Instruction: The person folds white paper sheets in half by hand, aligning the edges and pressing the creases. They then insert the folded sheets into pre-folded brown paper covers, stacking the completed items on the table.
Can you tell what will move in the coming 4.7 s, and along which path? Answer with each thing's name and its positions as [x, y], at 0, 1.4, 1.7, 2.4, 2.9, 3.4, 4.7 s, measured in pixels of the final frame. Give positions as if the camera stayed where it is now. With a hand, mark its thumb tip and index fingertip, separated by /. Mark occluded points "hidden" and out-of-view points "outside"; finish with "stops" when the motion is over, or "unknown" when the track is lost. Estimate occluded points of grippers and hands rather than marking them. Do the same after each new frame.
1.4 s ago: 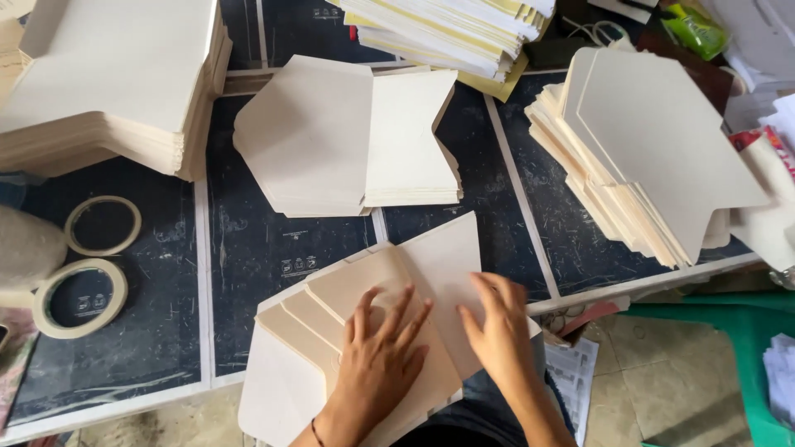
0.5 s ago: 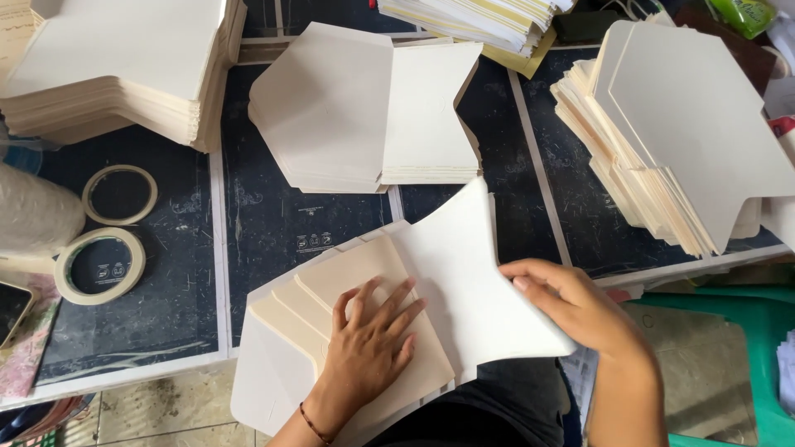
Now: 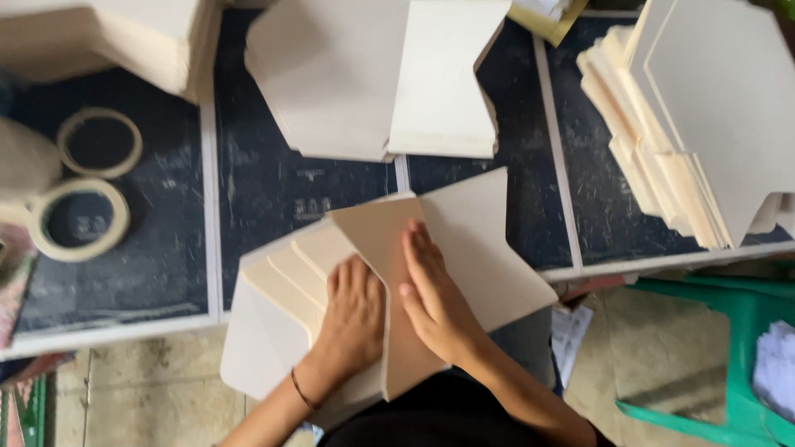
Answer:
small batch of cream die-cut sheets: [354, 298] [429, 285] [464, 207] [401, 117] stops
bundle of cream die-cut sheets: [466, 255] [466, 255] [466, 255] [410, 279] [411, 273] [426, 266] [422, 274]
left hand: [380, 306]/[380, 270] [473, 325]/[464, 259] [458, 383]/[451, 323] [438, 300]/[436, 250] [438, 299]/[436, 248] [338, 257]/[312, 218] [414, 299]/[425, 270]
right hand: [407, 283]/[409, 234] [489, 326]/[483, 292] [549, 256]/[563, 218] [491, 266]/[512, 243] [484, 257]/[470, 246] [405, 296]/[398, 246] [451, 268]/[451, 215]

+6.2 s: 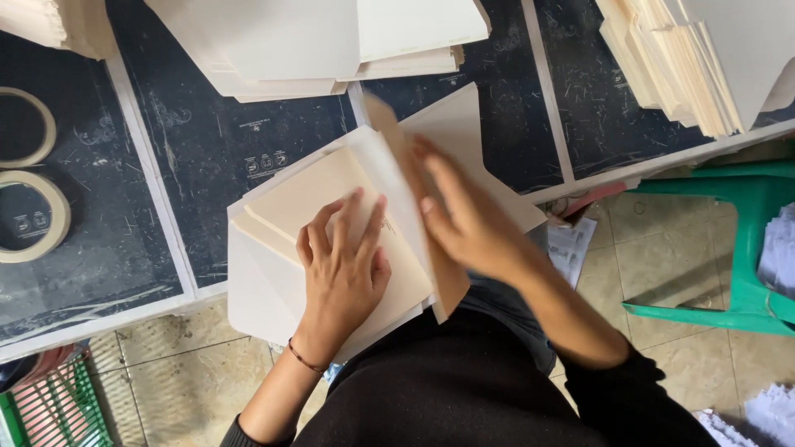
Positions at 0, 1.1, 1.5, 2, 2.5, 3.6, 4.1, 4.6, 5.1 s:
bundle of cream die-cut sheets: [379, 223] [367, 228] [362, 230] [363, 228] [356, 234] [322, 253] [319, 255] [361, 256] [406, 188]
left hand: [376, 252]/[375, 205] [375, 254]/[393, 230] [376, 256]/[381, 215] [340, 252]/[289, 201] [390, 260]/[429, 210] [393, 257]/[396, 226] [316, 253]/[331, 240] [291, 284]/[345, 244] [376, 239]/[394, 184]
right hand: [420, 200]/[414, 150] [474, 198]/[492, 178] [478, 176]/[463, 173] [356, 242]/[359, 179] [457, 209]/[486, 165] [388, 209]/[395, 154] [365, 225]/[367, 169] [493, 191]/[419, 184] [498, 177]/[509, 174]

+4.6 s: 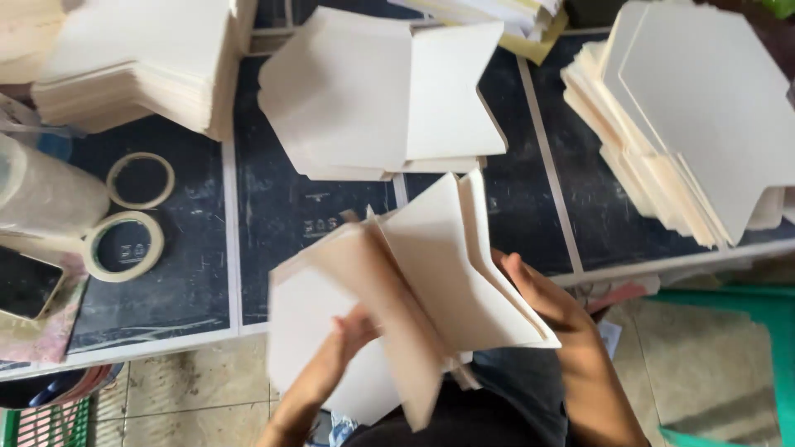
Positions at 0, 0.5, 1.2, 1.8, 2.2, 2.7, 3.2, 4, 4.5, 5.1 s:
bundle of cream die-cut sheets: [397, 304] [442, 250] [396, 115] [394, 124] [400, 208] [395, 213] [400, 207] [403, 208] hidden hidden
thick stack of creased cream sheets: [416, 165] [416, 165] [416, 165] [379, 109] [386, 181] [386, 187] [393, 186] [392, 182] [452, 187] [464, 249]
left hand: [335, 321]/[382, 298] [419, 279]/[434, 244] [294, 155]/[270, 157] [333, 136]/[297, 146] [332, 213]/[293, 218] [336, 200]/[302, 195] [319, 193]/[284, 198] [331, 207]/[312, 197] [307, 272]/[259, 182] [322, 281]/[263, 180]
right hand: [512, 256]/[451, 250] [517, 252]/[527, 250] [447, 88]/[483, 102] [449, 117]/[478, 122] [451, 186]/[471, 182] [445, 190]/[464, 186] [444, 203]/[460, 183] [465, 222]/[483, 194] [537, 269]/[557, 215] [599, 246]/[553, 251]

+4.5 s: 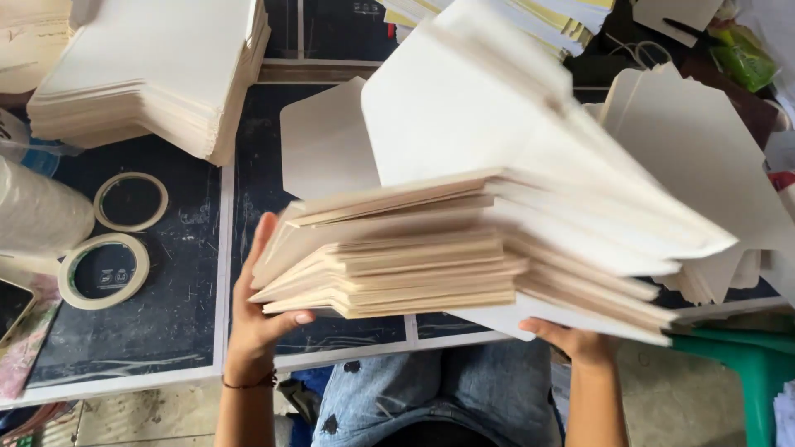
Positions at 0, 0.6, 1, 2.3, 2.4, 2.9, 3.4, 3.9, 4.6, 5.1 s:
thick stack of creased cream sheets: [460, 242] [468, 304] [494, 356] [493, 331] [492, 322] [488, 304] [526, 317] [463, 280] [476, 343] [494, 382]
left hand: [308, 321]/[264, 222] [326, 337]/[274, 230] [386, 364]/[379, 284] [390, 334]/[340, 264] [402, 340]/[350, 254] [440, 366]/[387, 265] [413, 233]/[404, 195] [417, 201]/[414, 105] [414, 253]/[419, 159] [417, 254]/[423, 163]
right hand: [532, 321]/[553, 268] [593, 301]/[548, 303] [592, 318]/[525, 286] [647, 258]/[635, 279] [657, 277]/[635, 291] [548, 347]/[545, 326] [503, 364]/[561, 311] [367, 413]/[411, 378] [459, 237]/[458, 216] [470, 223]/[459, 220]

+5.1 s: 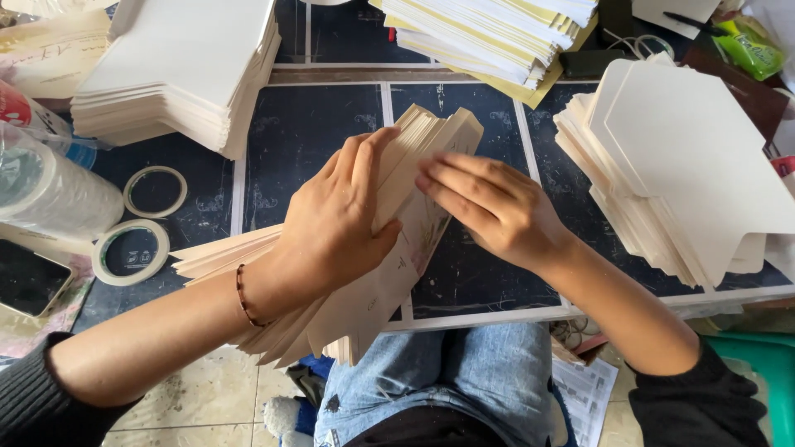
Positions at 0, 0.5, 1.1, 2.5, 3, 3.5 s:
thick stack of creased cream sheets: [366, 236] [374, 235] [422, 216] [410, 204] [411, 201] [415, 200]
left hand: [393, 223]/[391, 135] [397, 229]/[411, 149] [467, 260]/[514, 173] [446, 251]/[392, 197] [440, 247]/[393, 193] [446, 245]/[394, 191]
right hand: [439, 192]/[425, 186] [457, 186]/[475, 135] [528, 264]/[543, 218] [493, 238]/[491, 208] [477, 268]/[477, 233] [510, 235]/[487, 222]

